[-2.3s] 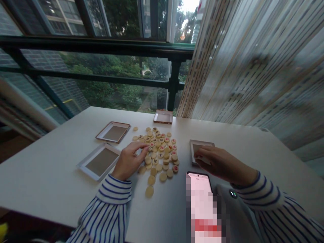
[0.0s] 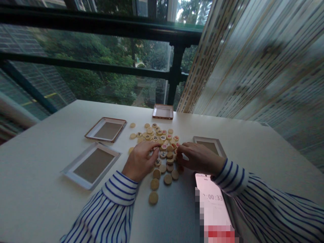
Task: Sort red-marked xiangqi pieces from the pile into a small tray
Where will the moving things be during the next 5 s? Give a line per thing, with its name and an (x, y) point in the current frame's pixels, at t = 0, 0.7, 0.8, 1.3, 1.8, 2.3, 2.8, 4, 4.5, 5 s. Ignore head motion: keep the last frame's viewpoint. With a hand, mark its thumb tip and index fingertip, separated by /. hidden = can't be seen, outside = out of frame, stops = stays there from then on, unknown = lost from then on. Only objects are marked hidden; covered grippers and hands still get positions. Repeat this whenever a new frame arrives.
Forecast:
wooden xiangqi piece with dark character: hidden (176, 150) (176, 149) (181, 148) (184, 146) (185, 149) (184, 151) hidden hidden (184, 152)
right hand: (180, 158)/(180, 157) (178, 153)/(172, 149) (178, 151)/(172, 148) (181, 152)/(177, 147) (186, 150)/(183, 146) (187, 152)/(185, 151) (185, 153)/(185, 153) (181, 164)/(181, 161) (177, 175)/(179, 172) (177, 178)/(177, 174)

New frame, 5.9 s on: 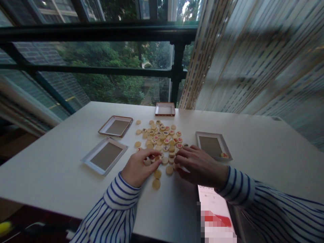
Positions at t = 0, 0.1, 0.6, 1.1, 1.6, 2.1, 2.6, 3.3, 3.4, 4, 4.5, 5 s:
wooden xiangqi piece with red character: (156, 159) (155, 157) (150, 156) (151, 160) (149, 166) (145, 170) stops
left hand: (160, 160)/(160, 154) (158, 158)/(157, 153) (147, 153)/(148, 149) (150, 157)/(151, 154) (132, 150)/(134, 148) (132, 150)/(133, 148) (135, 153)/(135, 149) (136, 156)/(136, 151) (138, 158)/(138, 151) (143, 159)/(143, 151) (146, 162)/(146, 159) (146, 162)/(146, 163)
right hand: (177, 168)/(177, 165) (177, 168)/(177, 165) (174, 167)/(172, 164) (154, 166)/(152, 160) (152, 172)/(151, 166) (148, 172)/(149, 171) (152, 164)/(148, 164) (144, 157)/(142, 156) (143, 155)/(142, 153) (143, 153)/(140, 155) (164, 161)/(160, 162) (155, 156)/(155, 155)

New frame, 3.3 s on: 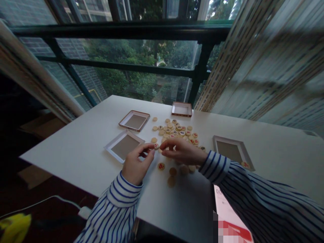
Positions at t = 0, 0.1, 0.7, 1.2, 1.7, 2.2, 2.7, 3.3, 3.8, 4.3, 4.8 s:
wooden xiangqi piece with black cross-like character: (160, 150) (161, 148) (161, 151) (162, 155) hidden hidden hidden hidden hidden hidden (160, 156)
wooden xiangqi piece with black character: hidden hidden hidden hidden hidden hidden (172, 142) (174, 140) (173, 144) (162, 153) (153, 170)
left hand: (155, 150)/(155, 146) (157, 153)/(157, 146) (162, 154)/(163, 147) (162, 158)/(162, 156) (161, 158)/(162, 159) (161, 156)/(162, 154) (165, 150)/(164, 144) (167, 149)/(166, 142) (174, 150)/(172, 141) (162, 156)/(163, 148) (153, 173)/(155, 167)
right hand: (162, 153)/(160, 152) (162, 151)/(160, 149) (163, 149)/(160, 151) (181, 160)/(177, 160) (172, 153)/(172, 153) (170, 153)/(168, 151) (172, 142)/(171, 144) (175, 138)/(173, 139) (174, 141)/(171, 142) (176, 149)/(174, 148) (187, 165)/(183, 163)

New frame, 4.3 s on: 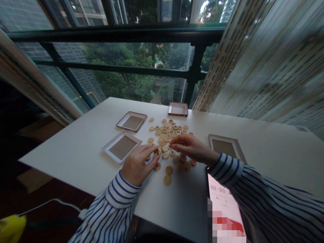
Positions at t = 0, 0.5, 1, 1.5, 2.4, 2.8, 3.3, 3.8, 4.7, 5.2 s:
wooden xiangqi piece with red character: (169, 170) (169, 170) (169, 170) (169, 170) (169, 170) (169, 170) (169, 170) (169, 170) (167, 168) (165, 160)
wooden xiangqi piece with black character: (168, 180) (168, 180) (168, 180) (168, 179) (170, 161) (169, 160) (169, 161) stops
wooden xiangqi piece with black character: (157, 152) (150, 169) hidden hidden hidden hidden hidden hidden hidden hidden
left hand: (158, 155)/(159, 147) (150, 172)/(152, 166) (156, 175)/(157, 168) (169, 182)/(172, 177) (169, 158)/(171, 163) (164, 159)/(167, 160) (161, 171)/(162, 168) (165, 174)/(166, 170) (166, 171)/(167, 164) (163, 163)/(164, 160)
right hand: (171, 147)/(170, 147) (183, 163)/(178, 161) (183, 166)/(180, 164) (187, 166)/(182, 164) (177, 168)/(173, 160) (173, 165)/(170, 162) (171, 164)/(173, 164) (171, 165)/(172, 164) (179, 159)/(177, 159) (180, 159)/(177, 159)

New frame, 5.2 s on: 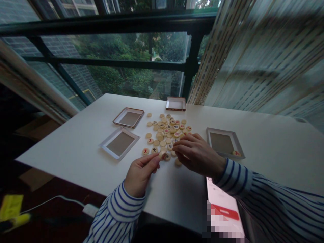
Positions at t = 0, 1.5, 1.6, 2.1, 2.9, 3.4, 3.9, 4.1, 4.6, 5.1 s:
wooden xiangqi piece with red character: (163, 155) (178, 157) (180, 155) (196, 145) (224, 124) (235, 111) (242, 120) (241, 120) (238, 119) (238, 119)
left hand: (160, 157)/(162, 154) (176, 155)/(177, 154) (178, 154)/(179, 154) (196, 144)/(195, 144) (224, 122)/(221, 123) (236, 109)/(233, 111) (245, 117)/(246, 118) (245, 119)/(243, 118) (242, 121)/(239, 118) (243, 122)/(239, 118)
right hand: (177, 153)/(174, 153) (183, 164)/(178, 154) (186, 164)/(181, 152) (213, 151)/(207, 142) (244, 129)/(235, 123) (249, 115)/(239, 111) (244, 117)/(237, 115) stops

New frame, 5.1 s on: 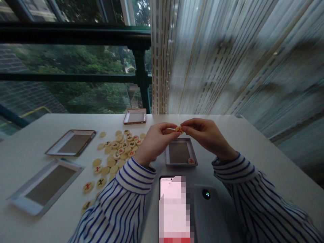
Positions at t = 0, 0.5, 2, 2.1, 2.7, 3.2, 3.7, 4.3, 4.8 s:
wooden xiangqi piece with red character: (179, 130) (178, 130) (179, 133) (179, 133) (180, 139) (182, 143) (184, 153) hidden hidden
left hand: (183, 132)/(181, 128) (179, 131)/(177, 127) (178, 132)/(178, 129) (178, 132)/(178, 130) (178, 138)/(179, 137) (174, 140)/(175, 140) (170, 145)/(169, 145) (168, 147)/(167, 147) (167, 149)/(166, 147)
right hand: (182, 128)/(180, 127) (181, 131)/(180, 128) (181, 136)/(177, 132) (181, 136)/(177, 133) (181, 142)/(178, 138) (182, 146)/(182, 145) (189, 155)/(185, 157) (185, 159)/(186, 161) (185, 159)/(187, 161)

